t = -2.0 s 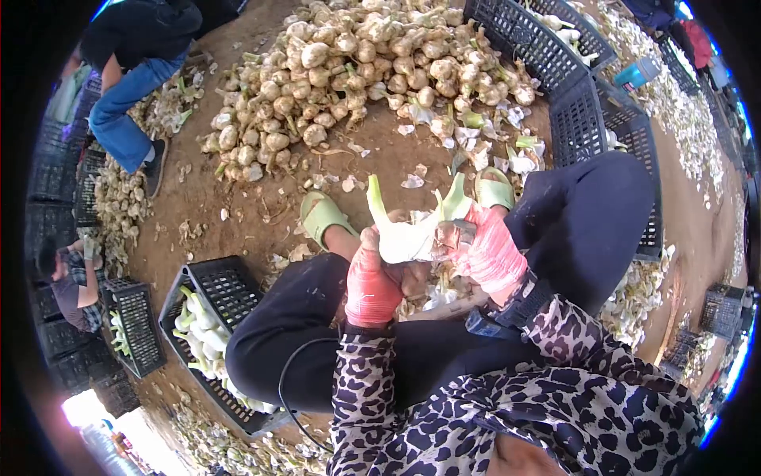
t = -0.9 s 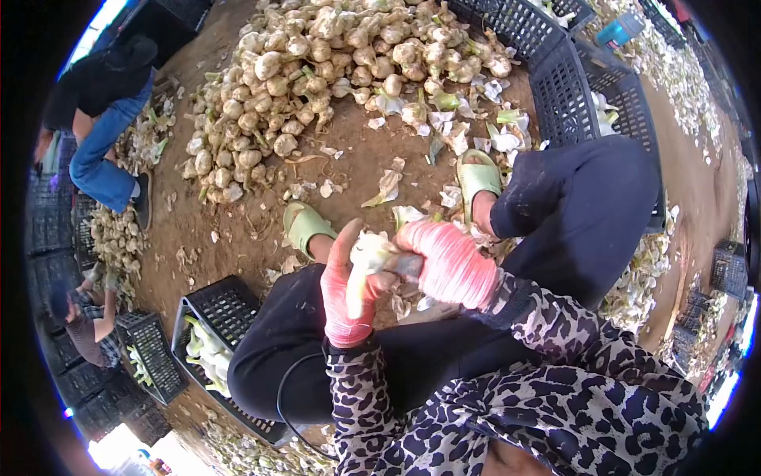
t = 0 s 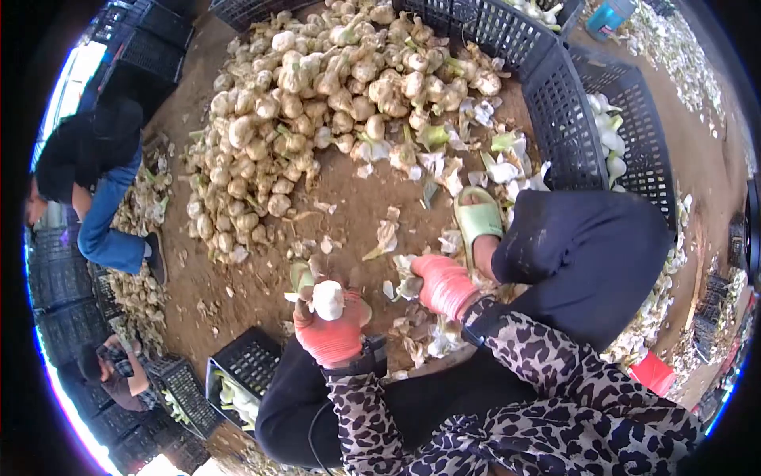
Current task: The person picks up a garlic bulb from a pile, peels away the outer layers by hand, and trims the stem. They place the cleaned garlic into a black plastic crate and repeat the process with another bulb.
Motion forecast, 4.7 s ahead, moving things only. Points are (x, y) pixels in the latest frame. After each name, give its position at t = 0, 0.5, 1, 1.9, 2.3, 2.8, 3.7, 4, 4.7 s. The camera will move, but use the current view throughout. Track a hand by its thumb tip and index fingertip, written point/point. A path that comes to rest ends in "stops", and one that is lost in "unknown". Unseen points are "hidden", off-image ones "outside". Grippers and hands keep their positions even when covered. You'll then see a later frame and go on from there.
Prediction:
small metal knife: (414, 293) (418, 243) (446, 223) (414, 328) (398, 360) (387, 362) (407, 308) (376, 360) (378, 351)
garlic bulb with long stem: (327, 300) (405, 7) hidden hidden hidden hidden hidden hidden hidden
garlic bulb with green stem: (402, 156) (402, 156) (404, 155) (396, 345) (359, 362) (344, 346) (342, 369) (339, 356) (344, 370)
left hand: (306, 299)/(313, 281) (358, 23)/(388, 18) (411, 167)/(398, 147) (407, 358)/(392, 320) (323, 370)/(365, 329) (323, 369)/(326, 324) (322, 404)/(324, 338) (330, 391)/(322, 328) (316, 381)/(325, 352)
right hand: (416, 282)/(411, 271) (417, 239)/(417, 220) (437, 220)/(440, 214) (398, 334)/(414, 327) (385, 358)/(379, 344) (368, 365)/(369, 347) (388, 285)/(382, 275) (363, 365)/(367, 350) (360, 360)/(367, 350)

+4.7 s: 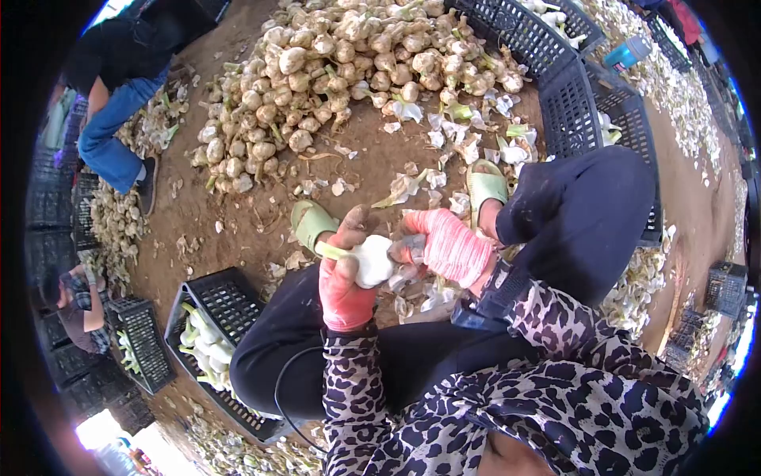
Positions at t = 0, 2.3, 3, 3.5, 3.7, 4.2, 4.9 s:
small metal knife: (410, 248) (444, 189) (448, 247) (441, 232) (438, 241) (442, 243) (453, 247)
large garlic bulb: hidden hidden (419, 280) (406, 264) (398, 270) (411, 269) (409, 292)
left hand: (344, 259)/(358, 232) (442, 177)/(437, 168) (428, 299)/(414, 234) (422, 280)/(396, 224) (406, 284)/(393, 228) (425, 290)/(409, 231) (418, 316)/(411, 259)
right hand: (390, 253)/(395, 248) (446, 180)/(432, 166) (439, 253)/(430, 241) (418, 232)/(434, 235) (425, 237)/(431, 239) (425, 242)/(429, 242) (427, 248)/(433, 233)

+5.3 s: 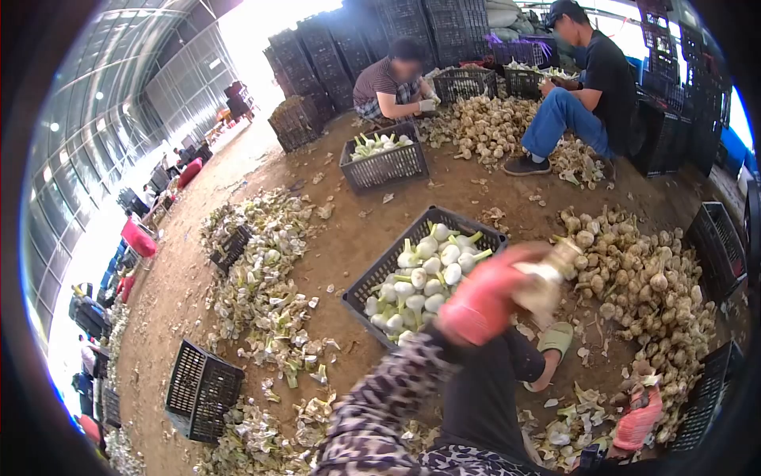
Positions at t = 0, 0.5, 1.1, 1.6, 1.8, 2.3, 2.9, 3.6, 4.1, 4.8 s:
small metal knife: (612, 424) (611, 410) (609, 422) (604, 419) (608, 416) (625, 404) (641, 396) (640, 422) (640, 414) (631, 419)
large garlic bulb: (537, 287) (183, 232) (185, 247) (167, 265) (175, 256) (433, 269) (628, 379) (634, 385) (648, 384) (614, 397)
left hand: (534, 275)/(551, 252) (170, 214)/(174, 217) (170, 230)/(172, 234) (151, 249)/(153, 251) (157, 245)/(159, 246) (424, 275)/(408, 203) (618, 397)/(643, 360) (623, 407)/(642, 370) (644, 394)/(650, 372) (618, 366)/(621, 386)
right hand: (640, 387)/(643, 376) (615, 397)/(616, 382) (616, 408)/(615, 398) (609, 404)/(608, 393) (611, 406)/(609, 395) (619, 390)/(615, 370) (643, 388)/(647, 380) (641, 408)/(646, 399) (643, 408)/(644, 401) (629, 409)/(627, 403)

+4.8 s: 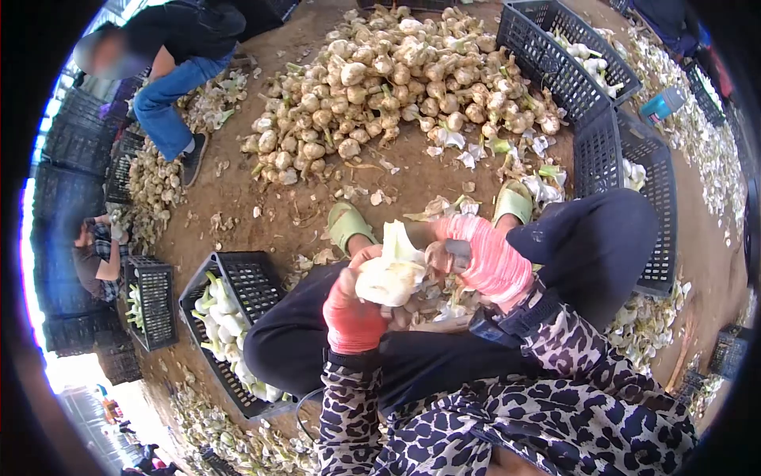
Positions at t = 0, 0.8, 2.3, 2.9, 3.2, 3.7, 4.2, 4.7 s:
small metal knife: (453, 251) (431, 276) hidden hidden (468, 226) (498, 188) (484, 216) (482, 233)
large garlic bulb: (386, 278) (363, 278) (438, 231) (653, 126) hidden hidden hidden hidden
garlic bulb with thick stem: (454, 121) (454, 121) (454, 121) (454, 121) (454, 121) (461, 129) (464, 228) (448, 236)
left hand: (331, 269)/(384, 251) (341, 268)/(358, 246) (447, 220)/(441, 208) (602, 107)/(592, 105) (473, 131)/(462, 123) (461, 131)/(460, 121) (484, 241)/(465, 207) (449, 238)/(453, 216)
right hand: (430, 254)/(420, 248) (405, 275)/(401, 263) (479, 237)/(474, 209) (458, 266)/(460, 269) (465, 218)/(460, 205) (489, 185)/(487, 177) (475, 211)/(478, 211) (475, 227)/(474, 213)

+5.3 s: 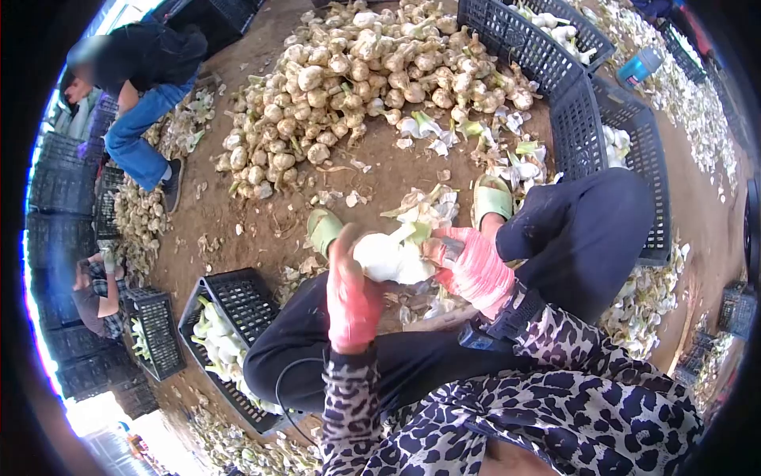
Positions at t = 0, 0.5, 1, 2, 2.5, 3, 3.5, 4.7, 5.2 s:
small metal knife: (447, 249) (428, 251) (426, 268) (447, 228) (454, 201) (472, 178) (459, 208) (438, 248) (421, 238)
garlic bulb with thick stem: (379, 256) (378, 270) (398, 253) (393, 186) (604, 89) hidden hidden hidden hidden
small garlic bulb: (392, 115) (392, 115) (392, 115) (392, 115) (392, 115) (399, 129) (434, 218) (386, 237) (374, 240)
left hand: (346, 256)/(357, 231) (379, 287)/(366, 244) (397, 275)/(385, 231) (383, 168)/(394, 183) (423, 113)/(414, 113) (413, 131)/(403, 126) (454, 230)/(439, 203) (363, 235)/(377, 219) (351, 238)/(369, 218)
right hand: (422, 248)/(420, 241) (428, 236)/(431, 237) (410, 265)/(412, 250) (449, 223)/(448, 218) (451, 201)/(441, 189) (465, 176)/(460, 161) (454, 199)/(455, 202) (418, 246)/(420, 241) (413, 214)/(404, 209)

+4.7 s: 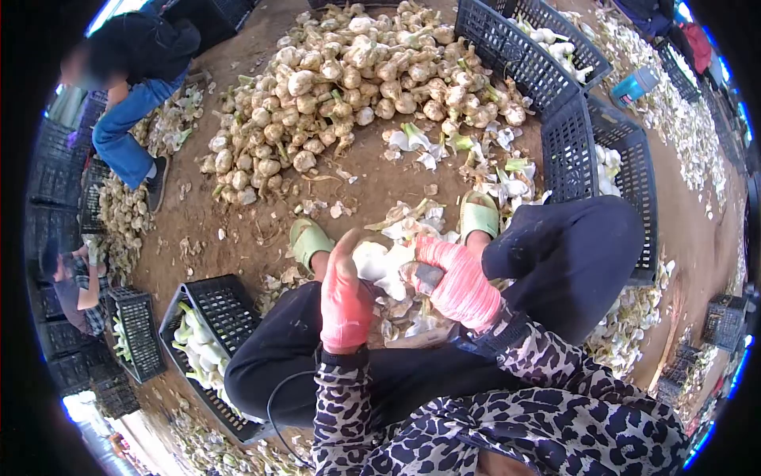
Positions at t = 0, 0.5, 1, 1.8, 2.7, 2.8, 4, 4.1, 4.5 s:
small metal knife: (424, 275) (408, 263) (410, 261) (403, 269) (476, 147) (484, 133) (413, 269) (411, 266) (408, 272)
small garlic bulb: (371, 261) (359, 263) (373, 245) (390, 251) (538, 31) hidden hidden hidden hidden
small garlic bulb: (384, 109) (384, 109) (384, 109) (384, 109) (384, 109) (384, 109) (372, 271) (378, 272) (360, 267)
left hand: (348, 259)/(363, 240) (336, 262)/(355, 240) (355, 241)/(362, 227) (371, 248)/(382, 237) (384, 150)/(383, 137) (387, 135)/(391, 117) (342, 271)/(392, 279) (365, 284)/(373, 256) (330, 267)/(346, 245)
right hand: (404, 273)/(406, 267) (400, 239)/(391, 232) (390, 258)/(405, 230) (393, 263)/(400, 253) (509, 99)/(504, 96) (470, 128)/(467, 126) (399, 262)/(400, 254) (398, 262)/(402, 249) (390, 269)/(388, 255)

